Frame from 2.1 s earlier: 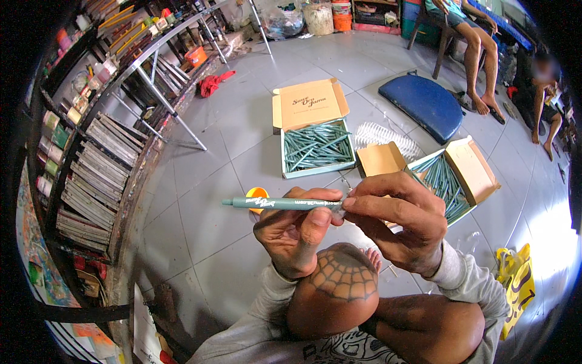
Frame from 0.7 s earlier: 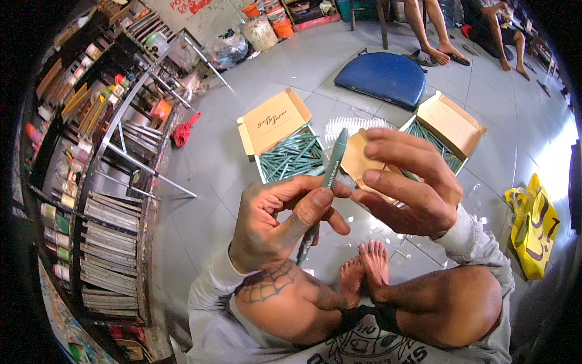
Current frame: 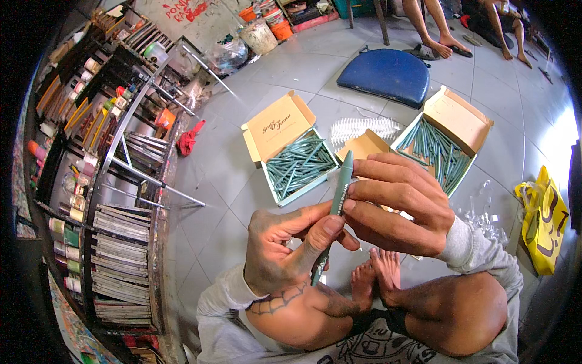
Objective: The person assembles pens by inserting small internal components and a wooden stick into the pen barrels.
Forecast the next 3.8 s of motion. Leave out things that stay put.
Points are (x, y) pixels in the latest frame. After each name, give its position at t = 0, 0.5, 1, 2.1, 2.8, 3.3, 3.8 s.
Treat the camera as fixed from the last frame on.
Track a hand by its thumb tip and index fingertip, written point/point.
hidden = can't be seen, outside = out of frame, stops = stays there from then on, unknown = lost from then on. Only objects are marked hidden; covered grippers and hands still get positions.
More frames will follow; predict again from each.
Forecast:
small clear sticker film: hidden (350, 193) (351, 193) (343, 191) (339, 193) (333, 191) (331, 190)
right hand: (358, 229)/(357, 202) (358, 203)/(363, 192) (360, 200)/(366, 191) (355, 194)/(359, 193) (357, 191)/(360, 189) (355, 191)/(355, 184) (354, 190)/(353, 183)

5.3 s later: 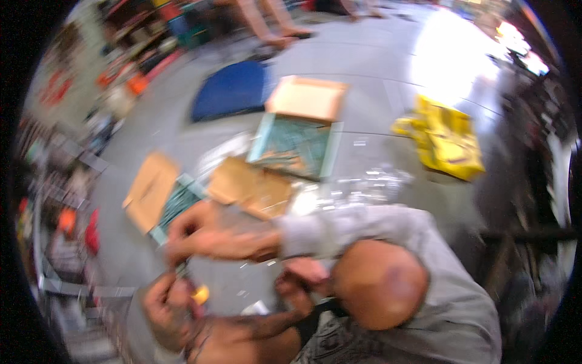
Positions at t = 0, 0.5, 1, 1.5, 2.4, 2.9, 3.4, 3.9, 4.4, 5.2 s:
teal pen barrel: (180, 273) (109, 240) (136, 208) (133, 228) (222, 221) (207, 232) (217, 235) (209, 230) stops
thin wooden stick: hidden hidden hidden (338, 239) (310, 224) (257, 200) (250, 201) (266, 203) (271, 205) (271, 207)
small clear sticker film: hidden hidden hidden hidden hidden (245, 219) (254, 229) (256, 224) (258, 220) (261, 222)
left hand: (176, 278)/(188, 292) (118, 244)/(136, 233) (159, 206)/(155, 186) (137, 219)/(146, 212) (255, 227)/(252, 223) (238, 231)/(238, 222) (251, 238)/(249, 226) (251, 227)/(250, 222) stops
right hand: (172, 257)/(178, 258) (182, 179)/(183, 187) (191, 182)/(213, 154) (276, 262)/(274, 252) (316, 231)/(318, 228) (263, 215)/(261, 202) (265, 216)/(265, 205) (279, 221)/(276, 211) (278, 225)/(274, 214) (273, 226)/(270, 217)

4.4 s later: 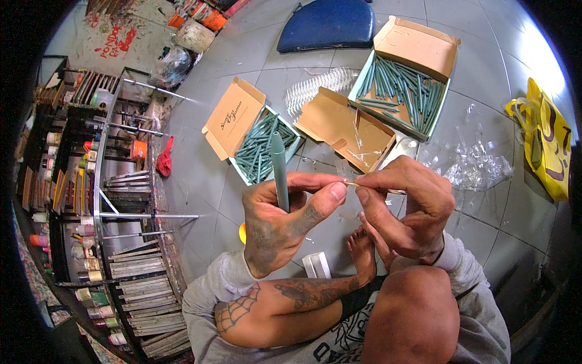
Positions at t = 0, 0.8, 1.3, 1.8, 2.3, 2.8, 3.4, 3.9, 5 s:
teal pen barrel: (281, 182) (277, 180) (276, 180) (273, 183) (269, 179) (268, 174) (295, 193) (288, 193) (285, 197)
thin wooden stick: (373, 188) (371, 191) (374, 193) (374, 194) (375, 193) (381, 175) (386, 195) (399, 203) (385, 202)
left hand: (339, 193)/(339, 182) (337, 193)/(337, 180) (334, 192)/(334, 180) (334, 195)/(335, 180) (332, 194)/(335, 179) (329, 181)/(330, 172) (340, 196)/(344, 183) (346, 203)/(336, 178) (331, 196)/(327, 183)
right hand: (368, 194)/(367, 181) (362, 193)/(361, 182) (361, 194)/(363, 184) (360, 195)/(361, 186) (358, 196)/(357, 185) (374, 186)/(374, 171) (360, 198)/(359, 178) (367, 197)/(366, 185) (376, 195)/(374, 185)

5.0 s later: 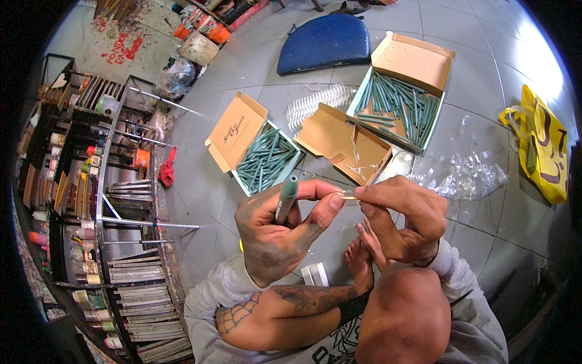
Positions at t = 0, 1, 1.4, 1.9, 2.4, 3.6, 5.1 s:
teal pen barrel: (285, 204) (280, 208) (278, 208) (278, 207) (316, 225) (334, 268) (295, 189)
thin wooden stick: (362, 198) (361, 200) (360, 200) (364, 199) (379, 211) (390, 208) (397, 195)
left hand: (326, 204)/(322, 192) (334, 210)/(325, 198) (333, 209)/(327, 197) (333, 209)/(326, 200) (340, 211)/(340, 197) (334, 227)/(348, 209) (339, 204)/(341, 206)
right hand: (366, 202)/(364, 192) (366, 204)/(363, 194) (364, 205)/(362, 195) (365, 202)/(366, 190) (361, 208)/(361, 193) (369, 215)/(372, 196) (381, 206)/(371, 187)

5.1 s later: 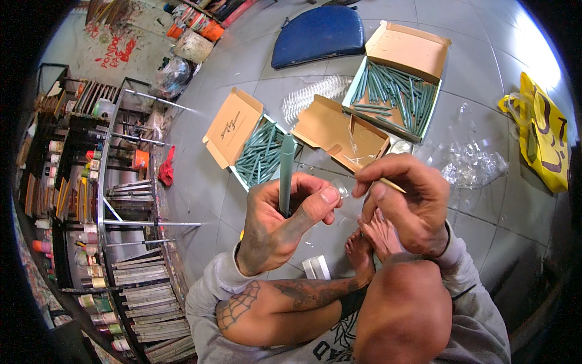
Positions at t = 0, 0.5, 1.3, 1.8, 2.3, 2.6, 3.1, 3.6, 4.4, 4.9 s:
teal pen barrel: (286, 182) (279, 189) (284, 205) (293, 224) (299, 238) (299, 239) (301, 242) (302, 244) (298, 248) (279, 228)
thin wooden stick: (391, 185) (402, 171) (382, 189) (380, 186) (382, 187) (382, 188) (382, 187) (379, 188) (379, 191) (397, 165)
left hand: (331, 196)/(334, 197) (325, 194)/(329, 197) (333, 200)/(327, 194) (332, 199)/(331, 192) (333, 206)/(337, 191) (333, 208)/(338, 192) (335, 206)/(338, 193) (332, 210)/(337, 194) (336, 211)/(340, 194) (329, 197)/(330, 186)
right hand: (375, 196)/(364, 177) (389, 181)/(385, 155) (363, 199)/(374, 183) (369, 196)/(376, 182) (371, 195)/(378, 182) (371, 197)/(377, 183) (371, 196)/(375, 183) (369, 197)/(369, 184) (366, 200)/(367, 192) (400, 163)/(393, 151)

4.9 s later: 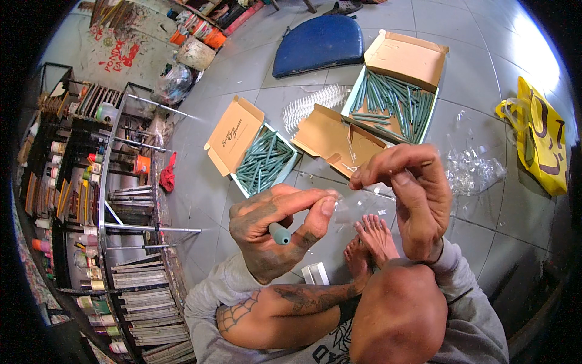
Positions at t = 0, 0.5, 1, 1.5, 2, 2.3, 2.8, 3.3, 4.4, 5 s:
teal pen barrel: (278, 233) (267, 202) (274, 196) (264, 192) (262, 176) (307, 175) (281, 175) (280, 183) (263, 192) (262, 202)
thin wooden stick: (391, 173) (384, 192) (379, 194) hidden hidden hidden (407, 231) hidden hidden hidden
small clear sticker film: (338, 200) (339, 194) (337, 200) (332, 186) (322, 190) (349, 194) (324, 168) (330, 170) (326, 176) (326, 178)
clear tape strip: hidden hidden hidden hidden hidden (387, 196) (357, 186) (337, 175) (331, 171) (331, 160)
left hand: (326, 204)/(327, 193) (325, 203)/(319, 196) (326, 205)/(325, 199) (320, 188)/(321, 184) (312, 189)/(308, 183) (336, 194)/(335, 190) (320, 179)/(323, 175) (322, 181)/(328, 173) (314, 190)/(319, 184) (315, 186)/(316, 176)
right hand: (393, 172)/(386, 160) (347, 205)/(349, 202) (345, 211)/(345, 210) (349, 196)/(351, 181) (412, 212)/(413, 211) (389, 216)/(387, 209) (369, 169)/(362, 168) (340, 180)/(342, 167) (332, 202)/(345, 179) (336, 189)/(340, 178)

